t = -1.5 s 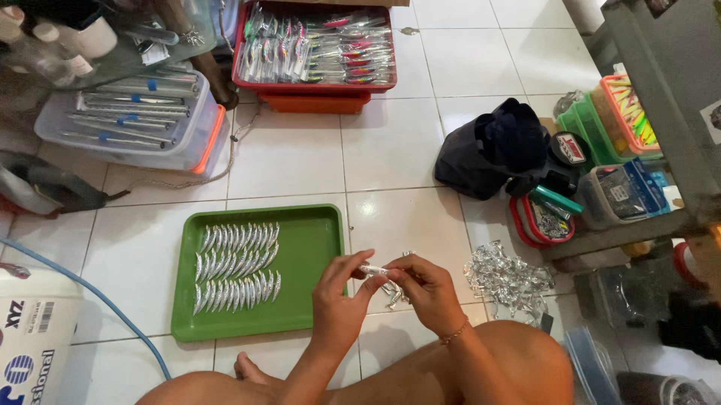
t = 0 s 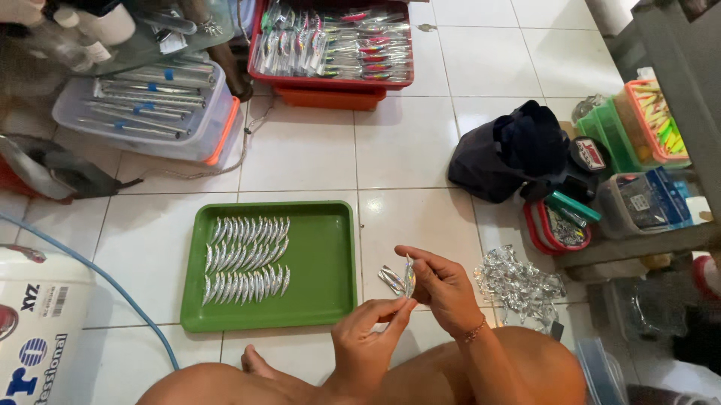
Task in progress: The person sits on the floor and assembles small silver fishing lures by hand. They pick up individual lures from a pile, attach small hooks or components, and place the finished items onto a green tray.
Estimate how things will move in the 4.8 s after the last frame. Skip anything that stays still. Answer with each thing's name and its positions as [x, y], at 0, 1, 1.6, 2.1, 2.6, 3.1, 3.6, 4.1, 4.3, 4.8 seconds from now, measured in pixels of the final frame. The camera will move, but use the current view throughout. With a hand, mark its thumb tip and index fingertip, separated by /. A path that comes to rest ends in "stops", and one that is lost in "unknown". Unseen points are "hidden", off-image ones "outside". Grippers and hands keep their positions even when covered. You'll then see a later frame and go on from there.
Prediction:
small curved silver lure: [409, 277] [296, 236] [286, 228] [298, 227] stops
small curved silver lure: hidden hidden hidden hidden [417, 269] [428, 266] [428, 267] [430, 270] [432, 271] [429, 265]
left hand: [411, 306]/[404, 302] [299, 248]/[297, 249] [291, 242]/[287, 240] [335, 236]/[316, 234] [412, 266]/[423, 267] [429, 273]/[427, 264] [434, 274]/[435, 260] [430, 274]/[436, 259] [429, 275]/[434, 260] [424, 273]/[422, 251]
right hand: [417, 262]/[398, 251] [544, 253]/[536, 256] [505, 246]/[501, 242] [413, 325]/[394, 277] [422, 254]/[424, 254] [444, 248]/[438, 236] [433, 257]/[428, 249] stops

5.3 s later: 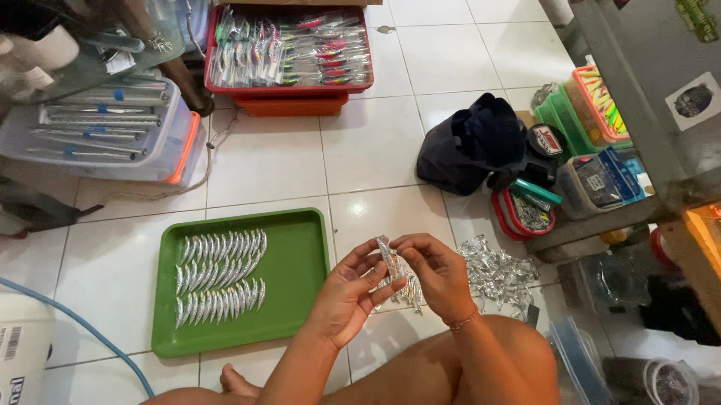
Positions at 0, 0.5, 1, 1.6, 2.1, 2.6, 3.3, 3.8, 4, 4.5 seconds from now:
small curved silver lure: [386, 256] [381, 252] [380, 252] [390, 265] [388, 260] [386, 257] [376, 248] [373, 246] [371, 245] [381, 255]
left hand: [384, 268]/[384, 243] [379, 264]/[377, 238] [377, 262]/[376, 238] [396, 270]/[390, 253] [387, 265]/[386, 258] [380, 258]/[381, 252] [368, 249]/[372, 243] [365, 248]/[370, 241] [364, 248]/[369, 240] [378, 254]/[378, 250]
right hand: [406, 249]/[399, 249] [408, 246]/[402, 249] [414, 240]/[404, 249] [410, 238]/[399, 251] [392, 252]/[394, 256] [395, 251]/[399, 257] [406, 250]/[407, 257] [416, 250]/[430, 259] [414, 249]/[406, 236] [403, 261]/[401, 264]

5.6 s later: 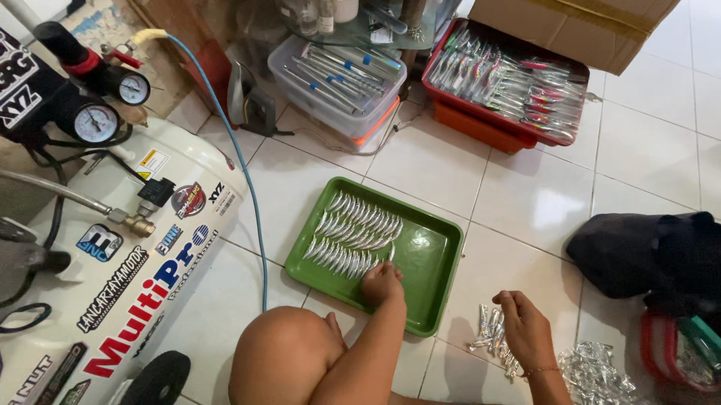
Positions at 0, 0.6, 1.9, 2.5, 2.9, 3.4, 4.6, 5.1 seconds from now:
small curved silver lure: [392, 252] [396, 248] [410, 253] stops
left hand: [390, 265]/[389, 264] [390, 260]/[386, 251] [449, 294]/[446, 289] [453, 338]/[484, 326] [444, 335]/[468, 321] [509, 317]/[515, 325] [511, 314]/[511, 293] [508, 310]/[507, 286]
right hand: [506, 294]/[492, 302] [575, 324]/[563, 316] [526, 353]/[520, 353] [621, 366]/[621, 336] [560, 336]/[549, 340] [523, 303]/[519, 297] [525, 302]/[521, 300] [529, 303]/[522, 300]

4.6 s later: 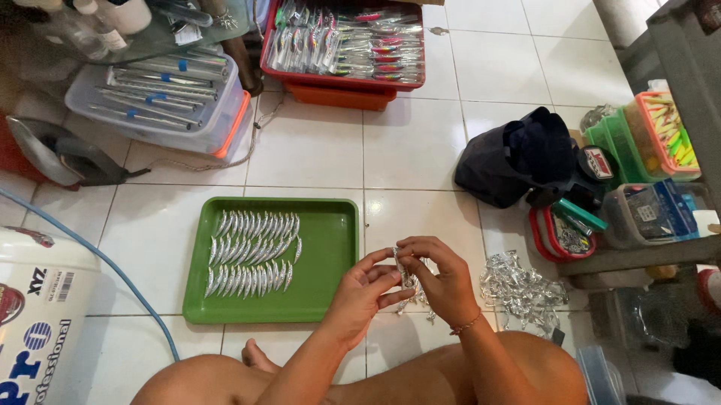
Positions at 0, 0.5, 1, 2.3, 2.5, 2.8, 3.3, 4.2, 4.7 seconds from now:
small curved silver lure: [401, 267] [397, 260] [390, 255] [392, 263] [394, 264] [396, 264] [390, 260] [386, 256] [376, 249]
left hand: [398, 273]/[398, 252] [394, 270]/[391, 247] [388, 265]/[385, 243] [397, 271]/[395, 266] [400, 272]/[397, 268] [403, 273]/[399, 268] [388, 261]/[396, 254] [380, 258]/[388, 251] [372, 254]/[378, 245]
right hand: [406, 257]/[400, 257] [410, 256]/[405, 256] [414, 253]/[409, 257] [401, 256]/[395, 255] [403, 253]/[398, 256] [402, 254]/[402, 268] [397, 257]/[394, 253] [408, 251]/[407, 257] [420, 249]/[403, 250]

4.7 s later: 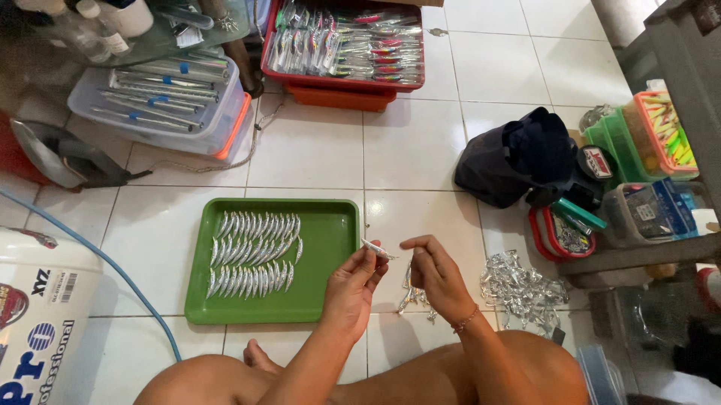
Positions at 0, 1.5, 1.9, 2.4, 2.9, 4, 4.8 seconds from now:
small curved silver lure: [376, 249] [307, 263] [290, 253] [294, 244] stops
left hand: [372, 254]/[378, 245] [357, 275]/[350, 295] [379, 295]/[366, 298] [301, 252]/[296, 255] [299, 253]/[294, 257] [398, 265]/[404, 259] [407, 268]/[410, 255]
right hand: [420, 249]/[403, 250] [327, 254]/[332, 256] [306, 245]/[317, 255] [438, 225]/[434, 235] [511, 258]/[512, 263] [409, 275]/[398, 269] [407, 248]/[406, 247]

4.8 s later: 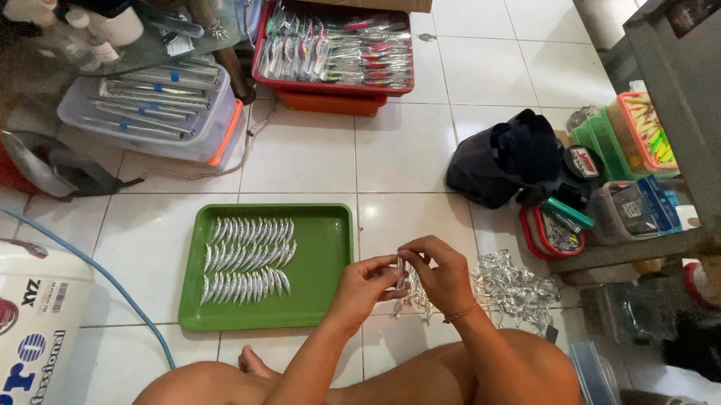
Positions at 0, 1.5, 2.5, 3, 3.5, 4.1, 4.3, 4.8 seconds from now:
small curved silver lure: [401, 270] [403, 270] [404, 263] [400, 259] [398, 258] [395, 252] [393, 251] [389, 248]
left hand: [400, 271]/[402, 258] [399, 269]/[400, 251] [403, 266]/[400, 236] [399, 263]/[395, 237] [395, 262]/[392, 234] [390, 259]/[386, 232] [389, 257]/[385, 230] [386, 254]/[381, 228]
right hand: [400, 251]/[399, 250] [399, 244]/[395, 250] [406, 243]/[400, 252] [411, 247]/[407, 232] [402, 249]/[397, 244] [411, 248]/[405, 244] [412, 247]/[407, 244] [425, 249]/[414, 250]

